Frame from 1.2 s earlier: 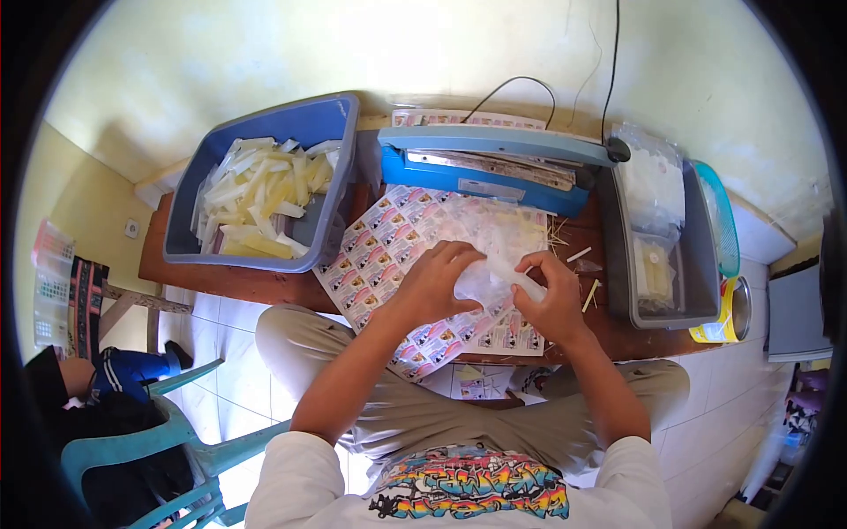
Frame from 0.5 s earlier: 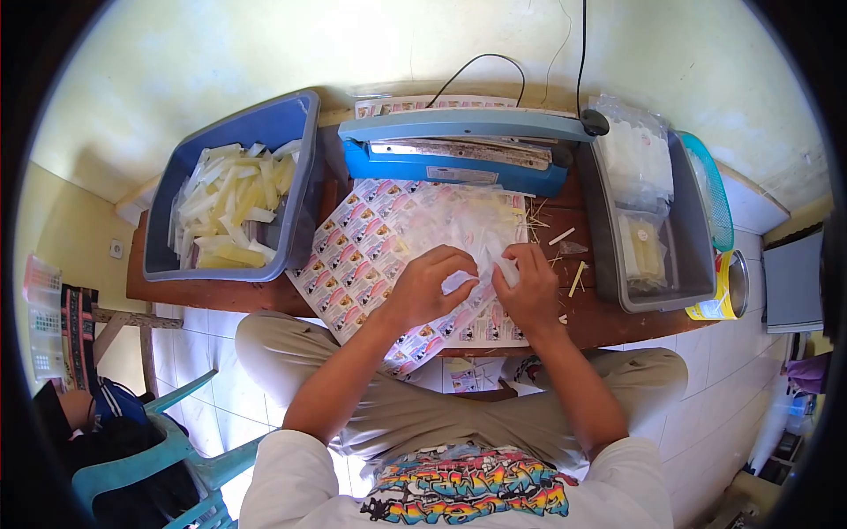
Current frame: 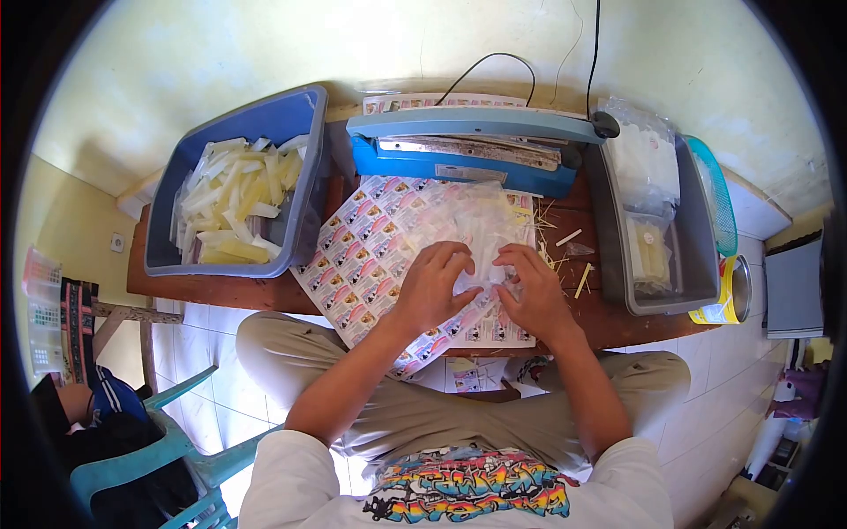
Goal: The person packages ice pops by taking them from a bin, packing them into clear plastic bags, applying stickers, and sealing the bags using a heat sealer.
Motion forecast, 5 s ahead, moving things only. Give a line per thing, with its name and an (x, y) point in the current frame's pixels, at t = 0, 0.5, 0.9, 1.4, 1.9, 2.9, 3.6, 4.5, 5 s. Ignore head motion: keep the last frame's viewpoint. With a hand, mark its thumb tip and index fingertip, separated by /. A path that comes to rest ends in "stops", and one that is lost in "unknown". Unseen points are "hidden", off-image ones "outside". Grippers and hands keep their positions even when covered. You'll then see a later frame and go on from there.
white ice pop: (487, 257) (480, 242) (479, 238) (483, 240) (483, 240) hidden hidden hidden hidden
yellow ice pop: hidden hidden hidden hidden hidden hidden (266, 203) (344, 165) (517, 280)
left hand: (475, 293)/(471, 276) (462, 279)/(464, 259) (459, 273)/(464, 255) (448, 277)/(467, 250) (431, 291)/(450, 258) (226, 185)/(232, 170) (245, 210)/(252, 202) (294, 201)/(315, 184) (463, 303)/(465, 281)
right hand: (496, 293)/(497, 262) (497, 269)/(495, 242) (502, 268)/(500, 245) (515, 267)/(511, 243) (539, 282)/(531, 253) (252, 169)/(245, 149) (254, 198)/(257, 189) (340, 189)/(346, 163) (518, 287)/(526, 275)

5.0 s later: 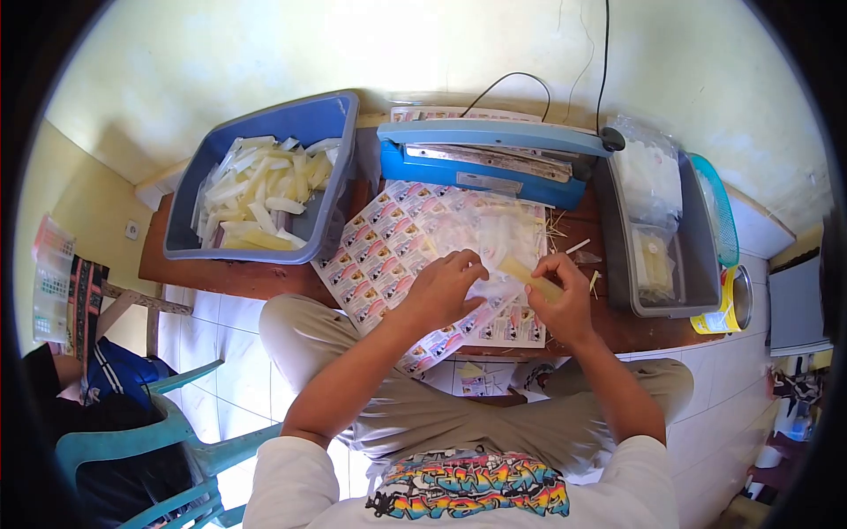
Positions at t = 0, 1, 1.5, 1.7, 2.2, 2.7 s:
yellow ice pop: (531, 278) (508, 246) (506, 249) (505, 236) (505, 236) hidden
left hand: (479, 301)/(481, 280) (485, 274)/(493, 246) (484, 277)/(487, 243) (481, 278)/(488, 244) (475, 277)/(489, 238) (384, 206)/(383, 185)
right hand: (531, 285)/(539, 274) (499, 285)/(499, 265) (504, 297)/(510, 264) (507, 271)/(522, 237) (501, 277)/(512, 228) (436, 217)/(423, 180)

